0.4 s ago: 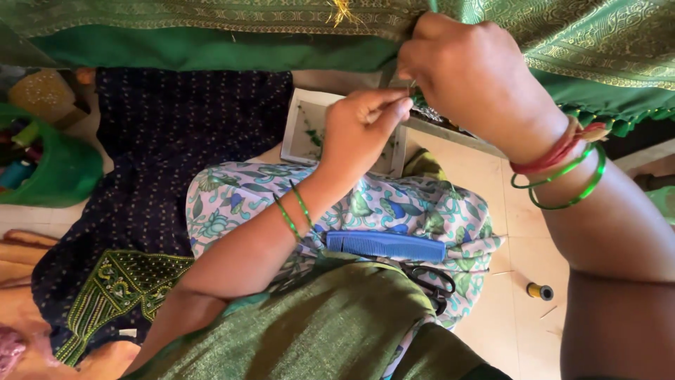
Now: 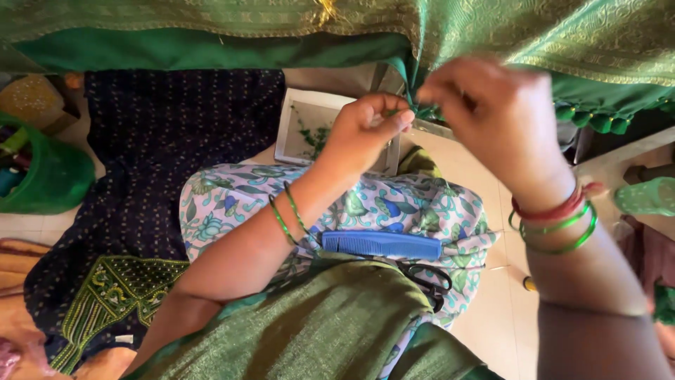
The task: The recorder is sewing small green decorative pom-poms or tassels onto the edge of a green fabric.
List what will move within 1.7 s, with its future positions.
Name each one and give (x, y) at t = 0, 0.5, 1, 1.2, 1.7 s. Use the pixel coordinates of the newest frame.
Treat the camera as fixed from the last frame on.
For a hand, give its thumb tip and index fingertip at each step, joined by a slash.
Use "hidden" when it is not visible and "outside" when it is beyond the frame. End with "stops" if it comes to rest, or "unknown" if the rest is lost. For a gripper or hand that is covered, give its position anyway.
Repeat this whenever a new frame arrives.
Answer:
sewing needle with green thread: (418, 103) (421, 154) (426, 137) (428, 130) (433, 114)
left hand: (407, 114)/(403, 107) (400, 115)/(401, 110) (408, 116)/(409, 106) (412, 112)/(422, 98) (404, 119)/(408, 111)
right hand: (421, 96)/(428, 81) (438, 158)/(430, 155) (401, 82)/(385, 54) (408, 82)/(404, 58) (448, 125)/(450, 119)

